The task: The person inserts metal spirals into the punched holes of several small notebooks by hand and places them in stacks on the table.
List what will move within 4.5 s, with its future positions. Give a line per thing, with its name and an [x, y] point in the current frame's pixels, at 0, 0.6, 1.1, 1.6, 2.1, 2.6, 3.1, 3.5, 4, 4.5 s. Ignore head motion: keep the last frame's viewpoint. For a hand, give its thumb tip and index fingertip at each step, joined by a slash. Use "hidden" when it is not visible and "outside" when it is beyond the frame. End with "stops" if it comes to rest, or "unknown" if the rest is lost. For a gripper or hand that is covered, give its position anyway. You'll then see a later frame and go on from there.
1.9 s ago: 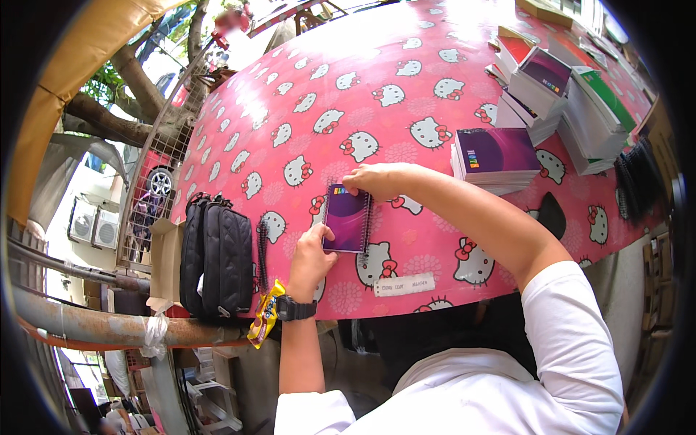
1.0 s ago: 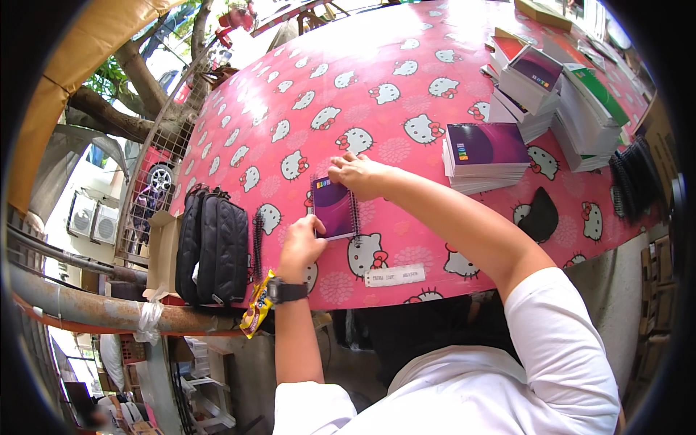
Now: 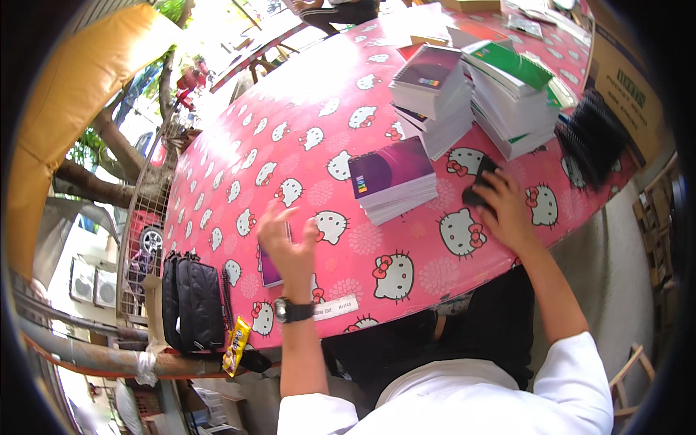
purple notebook: [390, 166] [401, 160] [399, 159] [388, 160] [387, 159] [389, 157] [388, 160] [371, 148] [399, 255] [410, 247]
left hand: [318, 222]/[294, 213] [396, 189]/[401, 170] [393, 183]/[397, 167] [398, 182]/[398, 167] [403, 184]/[400, 167] [403, 181]/[399, 166] [402, 181]/[399, 167] [371, 175]/[370, 162] [383, 263]/[353, 237] [398, 255]/[406, 237]
right hand: [480, 217]/[475, 193] [483, 213]/[484, 188] [478, 208]/[479, 177] [433, 204]/[431, 162] [438, 190]/[423, 153] [439, 188]/[431, 149] [431, 182]/[430, 137] [429, 169]/[427, 151] [423, 250]/[424, 241] [453, 205]/[452, 206]

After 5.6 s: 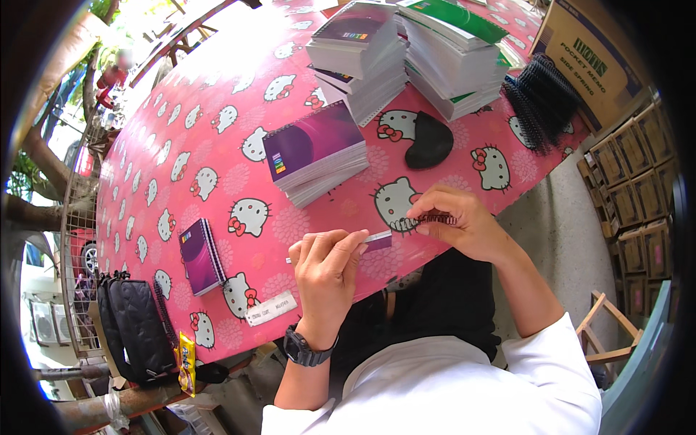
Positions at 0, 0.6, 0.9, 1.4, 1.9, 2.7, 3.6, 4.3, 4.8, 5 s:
purple notebook: [343, 248] [340, 254] [339, 259] [340, 258] [351, 268] [362, 269] [358, 265] [250, 233] [202, 254] [197, 256]
black rubber pad: [430, 141] [430, 141] [430, 141] [423, 153] [396, 258] [336, 254] [319, 243] [319, 243] [371, 222] [376, 208]
black spiral coil: [430, 220] [417, 234] [429, 239] [432, 235] [408, 249] [372, 268] [373, 254] [238, 217] [219, 246] [209, 250]
left hand: [363, 245]/[362, 234] [373, 251]/[368, 237] [392, 256]/[381, 244] [387, 261]/[373, 245] [373, 273]/[358, 262] [363, 271]/[329, 264] [360, 267]/[338, 259] [225, 262]/[198, 255] [204, 281]/[191, 278] [206, 264]/[195, 260]
right hand: [426, 228]/[411, 215] [414, 238]/[390, 212] [417, 195]/[408, 153] [418, 180]/[417, 147] [421, 262]/[397, 240] [378, 276]/[360, 243] [346, 282]/[342, 254] [346, 248]/[343, 187] [390, 240]/[385, 191] [389, 235]/[388, 185]

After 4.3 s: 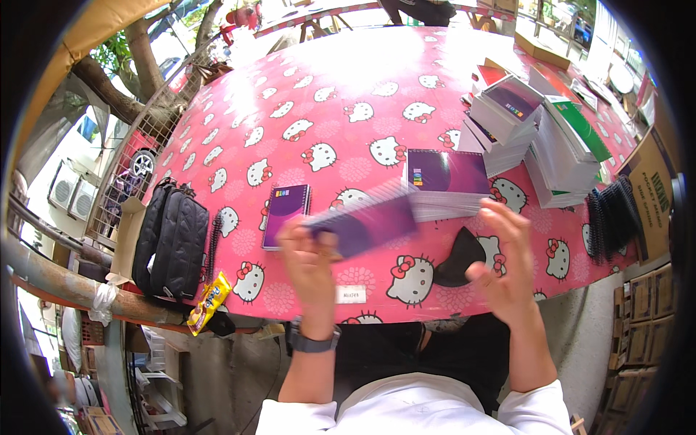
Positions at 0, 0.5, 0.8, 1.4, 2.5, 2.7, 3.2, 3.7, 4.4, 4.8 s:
purple notebook: [362, 221] [282, 216] stops
black rubber pad: [460, 259] [461, 260] [468, 250] [493, 233] stops
black spiral coil: [359, 201] [301, 218] stops
left hand: [331, 233]/[306, 214] [271, 240]/[260, 232] [296, 226]/[289, 217] [447, 202]/[454, 180] [445, 197]/[449, 176] [445, 197]/[449, 176] [449, 195]/[451, 176] stops
right hand: [463, 267]/[477, 222] [463, 282]/[477, 241] [463, 277]/[481, 237] [481, 258]/[502, 226] [470, 224]/[485, 195] [478, 219]/[490, 194] [475, 217]/[485, 193] [475, 214]/[485, 188] [464, 217]/[484, 188] [464, 215]/[477, 186]

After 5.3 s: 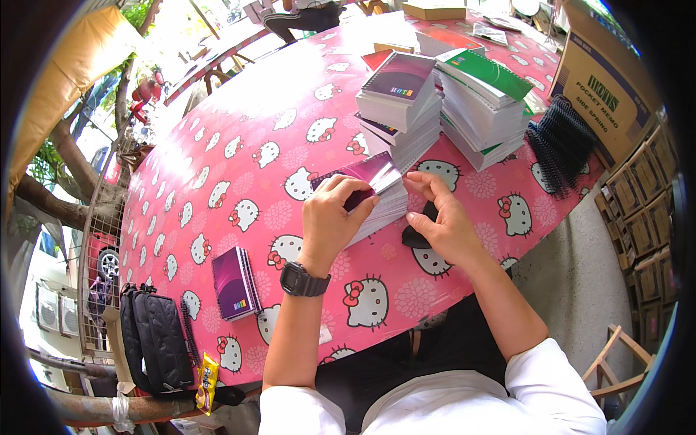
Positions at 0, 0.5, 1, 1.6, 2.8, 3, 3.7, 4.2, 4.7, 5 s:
purple notebook: [359, 176] [359, 176] [352, 179] [352, 179] [367, 284] [368, 288] [374, 297] stops
left hand: [374, 199]/[366, 186] [375, 200]/[366, 186] [388, 189]/[365, 189] [380, 186]/[364, 189] [363, 288]/[371, 265] [363, 294]/[378, 276] [385, 292]/[384, 279] [390, 294]/[389, 286] [397, 291]/[395, 280] [400, 296]/[397, 284]
right hand: [410, 216]/[409, 177] [407, 213]/[406, 175] [407, 208]/[401, 168] [411, 216]/[406, 181] [397, 289]/[386, 275] [508, 164]/[506, 159] [534, 148]/[540, 147] [535, 146]/[541, 144] [567, 127]/[566, 117] [455, 277]/[438, 268]

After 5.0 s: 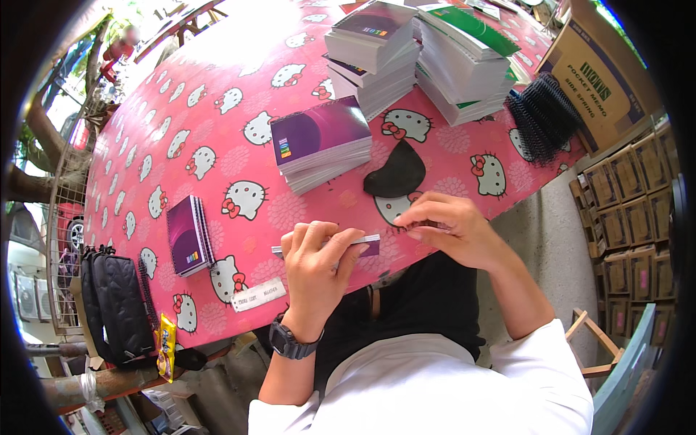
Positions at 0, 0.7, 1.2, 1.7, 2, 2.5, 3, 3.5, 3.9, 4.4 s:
purple notebook: [328, 246] [331, 248] [330, 257] [337, 265] [329, 260] [322, 262] [342, 259] [344, 266] [346, 262] [324, 264]
black rubber pad: [397, 172] [397, 172] [395, 173] [390, 236] [381, 254] [349, 260] [324, 247] [330, 243] [324, 241] [329, 207]
black spiral coil: [426, 226] [411, 235] [422, 252] [429, 263] hidden hidden hidden [352, 263] [359, 260] [344, 245]
left hand: [363, 246]/[359, 233] [369, 247]/[364, 230] [383, 255]/[371, 240] [361, 265]/[349, 254] [363, 266]/[340, 225] [347, 264]/[311, 251] [345, 261]/[313, 253] [342, 264]/[316, 255] [343, 258]/[317, 252] [337, 251]/[322, 244]
right hand: [423, 230]/[405, 217] [397, 247]/[384, 228] [394, 201]/[398, 160] [412, 257]/[387, 234] [387, 254]/[373, 230] [373, 268]/[352, 247] [346, 267]/[331, 238] [353, 260]/[334, 237] [343, 260]/[329, 232] [324, 261]/[325, 238]

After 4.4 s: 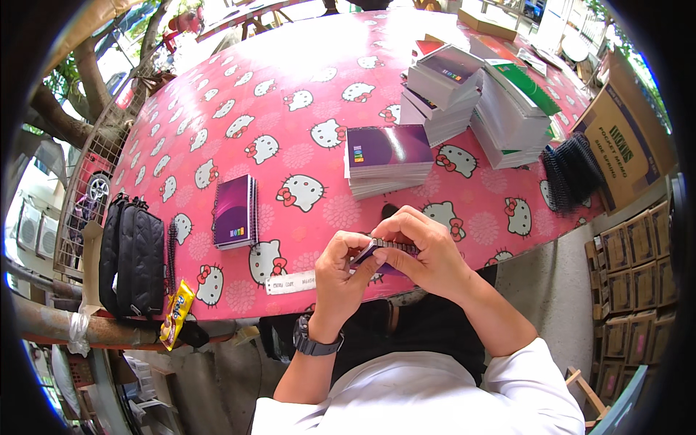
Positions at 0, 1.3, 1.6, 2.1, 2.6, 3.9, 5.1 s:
purple notebook: [383, 254] [231, 216] [238, 212] stops
purple notebook: [388, 146] [388, 146] [388, 146] [388, 146] [388, 143] [385, 139] [370, 222]
black rubber pad: [389, 211] [424, 221] [455, 197] [458, 193] [464, 193] [490, 184] [490, 184]
black spiral coil: [396, 246] [245, 213] [252, 211] stops
left hand: [383, 253]/[371, 245] [237, 175]/[234, 170] [259, 203]/[232, 175] [385, 172]/[388, 147] [379, 167]/[382, 150] [385, 156]/[382, 143] [358, 238]/[340, 206]
right hand: [376, 257]/[380, 237] [426, 237]/[428, 202] [453, 206]/[459, 177] [463, 205]/[467, 186] [465, 204]/[469, 188] [426, 163]/[434, 129] [399, 224]/[393, 208]

